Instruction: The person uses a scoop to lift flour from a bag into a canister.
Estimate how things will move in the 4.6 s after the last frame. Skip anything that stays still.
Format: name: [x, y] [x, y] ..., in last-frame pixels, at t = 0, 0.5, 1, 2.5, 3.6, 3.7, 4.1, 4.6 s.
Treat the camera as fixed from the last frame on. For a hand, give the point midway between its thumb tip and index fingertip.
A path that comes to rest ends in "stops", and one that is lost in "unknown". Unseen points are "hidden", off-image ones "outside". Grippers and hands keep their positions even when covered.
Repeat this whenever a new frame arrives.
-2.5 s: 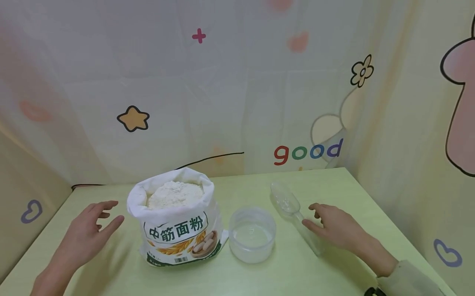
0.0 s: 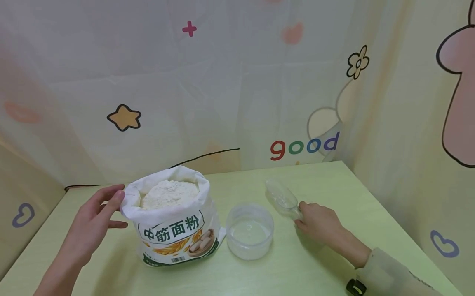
clear plastic scoop: [288, 205] [287, 202] [287, 193] [278, 188] [272, 180] [271, 179] [268, 177] [262, 173]
right hand: [297, 214] [298, 210] [300, 202] [294, 188] [290, 178] [288, 176] [285, 174] [281, 171]

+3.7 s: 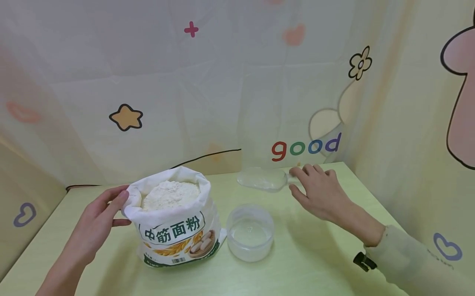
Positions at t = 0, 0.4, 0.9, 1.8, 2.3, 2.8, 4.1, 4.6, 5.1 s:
clear plastic scoop: [272, 180] [269, 178] [263, 174] [243, 169] [238, 169] [229, 172] [213, 176] [204, 182] [197, 183]
right hand: [290, 177] [286, 175] [282, 172] [266, 164] [262, 163] [253, 166] [235, 165] [226, 168] [217, 171]

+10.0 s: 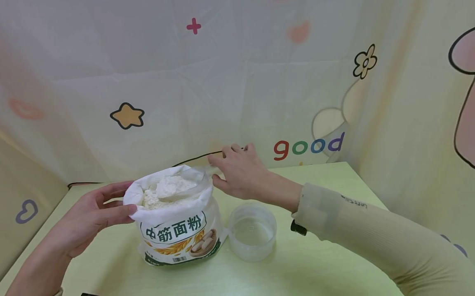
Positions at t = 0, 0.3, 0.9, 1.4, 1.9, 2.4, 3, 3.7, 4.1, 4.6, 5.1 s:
clear plastic scoop: [189, 183] [190, 182] [194, 179] [200, 178] [206, 176] [217, 173] [230, 169] [244, 171] [249, 175] [256, 180] [259, 185]
right hand: [217, 168] [218, 168] [222, 166] [228, 165] [235, 166] [245, 165] [257, 163] [269, 166] [274, 171] [281, 175] [283, 179]

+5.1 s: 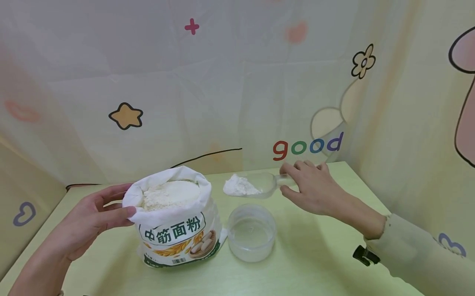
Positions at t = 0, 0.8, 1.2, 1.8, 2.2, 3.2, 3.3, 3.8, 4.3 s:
clear plastic scoop: [258, 185] [264, 196] [266, 200] [267, 201] [267, 203] [265, 205] stops
right hand: [282, 180] [285, 187] [286, 190] [288, 190] [287, 190] [283, 191] [283, 191] stops

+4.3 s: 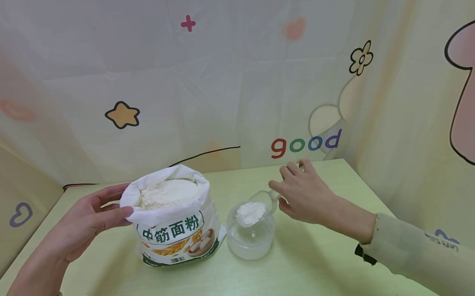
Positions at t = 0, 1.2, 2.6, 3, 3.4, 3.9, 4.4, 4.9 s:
clear plastic scoop: [261, 205] [260, 207] [260, 205] [261, 203] [260, 202] [260, 201] [259, 193] [258, 185]
right hand: [278, 190] [275, 193] [275, 191] [276, 189] [277, 189] [279, 187] [279, 181] [278, 173]

